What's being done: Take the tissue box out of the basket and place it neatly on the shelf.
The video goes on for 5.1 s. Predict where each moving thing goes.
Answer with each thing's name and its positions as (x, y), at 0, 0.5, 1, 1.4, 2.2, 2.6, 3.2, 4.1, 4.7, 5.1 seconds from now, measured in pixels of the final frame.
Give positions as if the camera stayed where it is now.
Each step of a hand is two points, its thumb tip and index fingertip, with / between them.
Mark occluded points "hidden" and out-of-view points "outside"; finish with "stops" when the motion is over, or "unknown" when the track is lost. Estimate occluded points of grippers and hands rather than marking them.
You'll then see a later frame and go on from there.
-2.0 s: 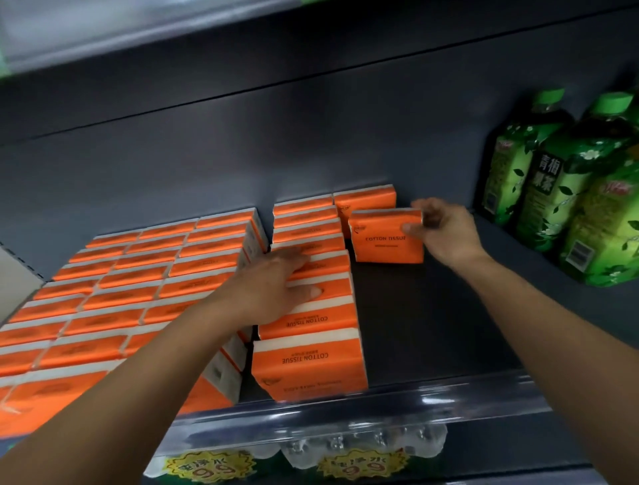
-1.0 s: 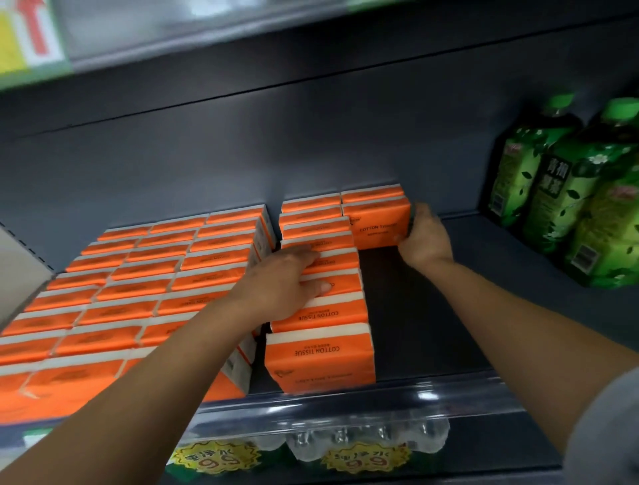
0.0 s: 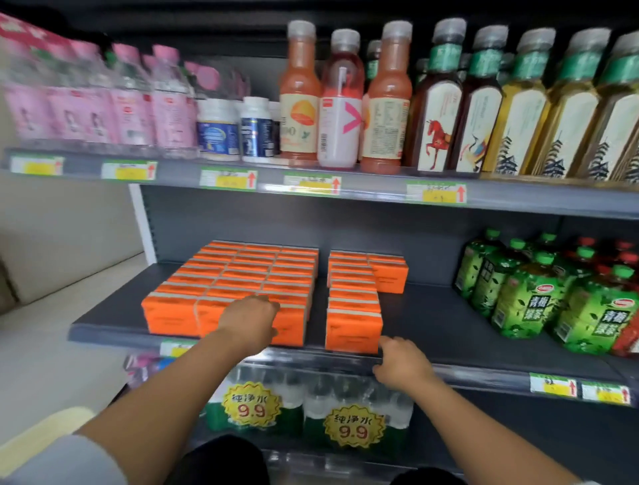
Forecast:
orange tissue pack: hidden hidden hidden outside outside (55, 484) (60, 481) (70, 481) (93, 442) (121, 416)
orange tissue pack: hidden hidden hidden outside outside outside outside outside (6, 476) (38, 459)
left hand: (277, 328)/(276, 307) (127, 403)/(134, 377) outside/(38, 474) outside outside outside outside outside outside/(10, 468) (30, 464)/(37, 443)
right hand: (378, 364)/(378, 347) (236, 391)/(235, 370) (123, 433)/(132, 409) (102, 464)/(104, 446) outside/(90, 472) (66, 446)/(71, 471) (67, 460)/(83, 454) (75, 471)/(84, 452) (101, 422)/(109, 405) (127, 397)/(132, 378)

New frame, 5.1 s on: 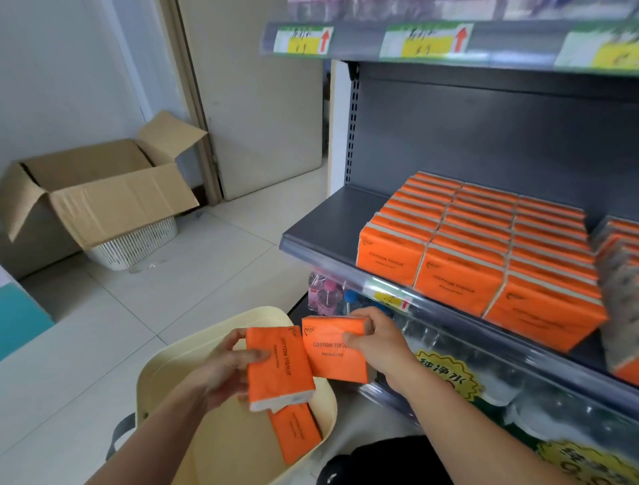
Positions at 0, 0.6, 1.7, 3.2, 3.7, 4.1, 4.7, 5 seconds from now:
orange tissue pack: (336, 349) (481, 323) outside outside outside stops
orange tissue pack: (279, 367) (389, 343) outside outside outside outside outside outside
left hand: (274, 371)/(268, 342) (372, 356)/(368, 310) outside outside outside outside outside outside
right hand: (344, 333)/(348, 313) (494, 315)/(514, 297) outside outside outside outside outside outside

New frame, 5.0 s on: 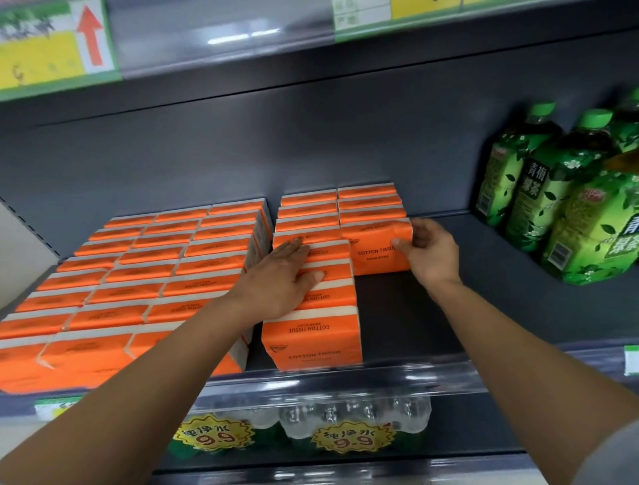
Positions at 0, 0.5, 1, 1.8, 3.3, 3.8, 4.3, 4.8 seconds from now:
left hand: (322, 270)/(310, 240) (310, 278)/(298, 248) (264, 321)/(255, 303) outside outside outside outside outside
right hand: (393, 239)/(406, 221) (394, 260)/(409, 240) (387, 325)/(396, 287) outside/(131, 468) outside outside outside outside

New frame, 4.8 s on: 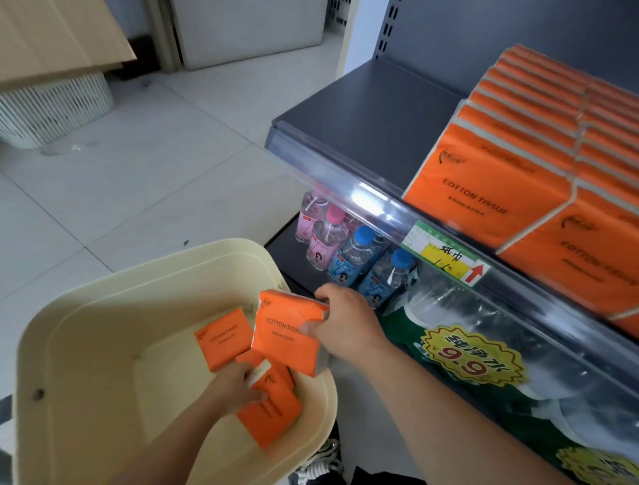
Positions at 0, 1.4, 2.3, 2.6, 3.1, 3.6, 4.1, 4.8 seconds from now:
orange tissue pack: (290, 333) hidden outside outside outside outside stops
orange tissue pack: (268, 405) outside outside outside outside outside outside outside
left hand: (266, 396)/(257, 380) outside outside outside outside outside outside outside
right hand: (299, 323)/(314, 291) outside outside outside outside outside unknown

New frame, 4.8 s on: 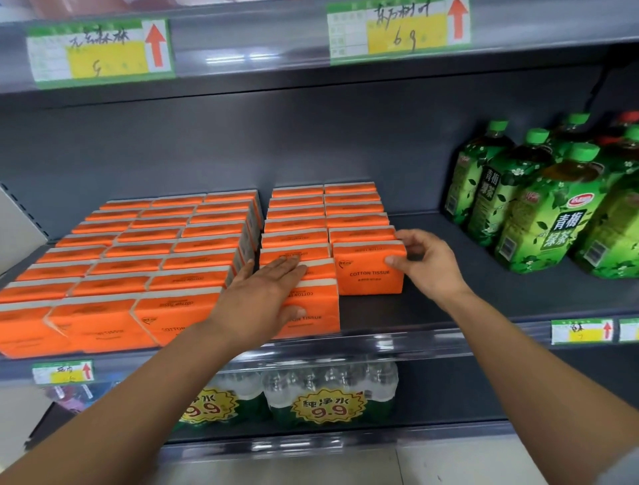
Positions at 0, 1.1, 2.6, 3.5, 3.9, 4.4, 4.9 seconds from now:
left hand: (308, 304)/(308, 253) (275, 334)/(277, 270) outside outside outside outside outside
right hand: (386, 258)/(393, 236) (377, 322)/(398, 291) outside outside outside outside outside

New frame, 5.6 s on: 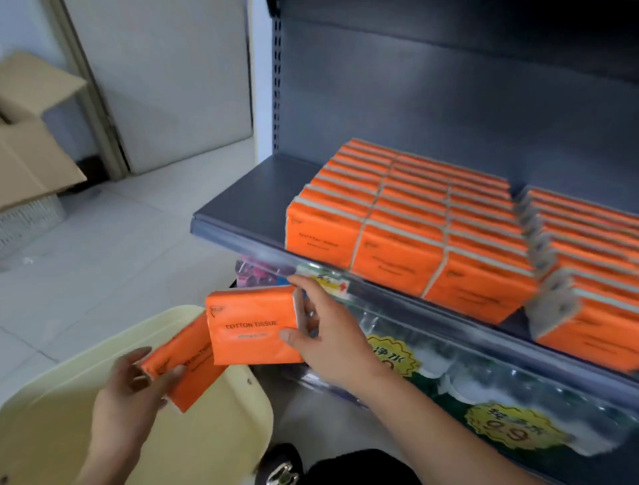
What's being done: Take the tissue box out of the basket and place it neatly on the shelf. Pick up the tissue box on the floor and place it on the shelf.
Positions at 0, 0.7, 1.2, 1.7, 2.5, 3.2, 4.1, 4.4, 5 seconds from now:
orange tissue pack: (256, 326) outside outside outside outside stops
orange tissue pack: (186, 361) (508, 333) outside outside outside outside outside outside outside
left hand: (181, 369)/(160, 349) (488, 340)/(475, 305) outside/(627, 321) outside outside (609, 361)/outside outside outside outside
right hand: (277, 331)/(282, 274) outside outside outside outside outside outside outside outside

